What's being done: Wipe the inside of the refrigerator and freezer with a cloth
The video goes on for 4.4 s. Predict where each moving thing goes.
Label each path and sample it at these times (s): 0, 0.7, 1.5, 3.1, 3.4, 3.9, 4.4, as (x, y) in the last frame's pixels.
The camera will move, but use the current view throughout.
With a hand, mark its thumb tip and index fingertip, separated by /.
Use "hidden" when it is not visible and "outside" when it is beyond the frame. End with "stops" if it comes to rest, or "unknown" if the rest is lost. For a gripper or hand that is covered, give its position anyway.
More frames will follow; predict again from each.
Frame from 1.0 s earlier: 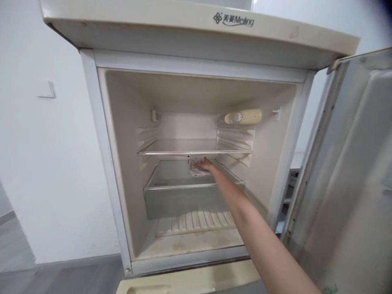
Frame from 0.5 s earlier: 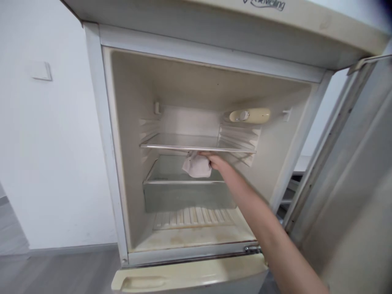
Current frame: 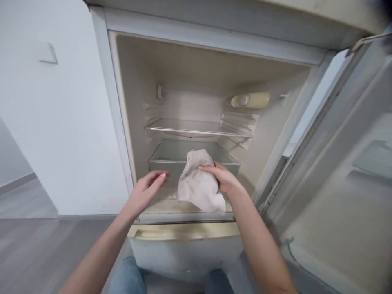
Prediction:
white cleaning cloth: (200, 183) (191, 204) (200, 199) (191, 205) (189, 189) (194, 195) (201, 215)
left hand: (165, 174)/(168, 175) (195, 183)/(193, 182) (181, 193)/(186, 194) (169, 185)/(170, 181) (159, 182)/(158, 176) (162, 177)/(162, 175) (193, 192)/(187, 191)
right hand: (198, 169)/(198, 165) (205, 190)/(203, 187) (211, 196)/(209, 195) (217, 181)/(216, 184) (225, 179)/(223, 175) (229, 176)/(229, 179) (196, 198)/(190, 189)

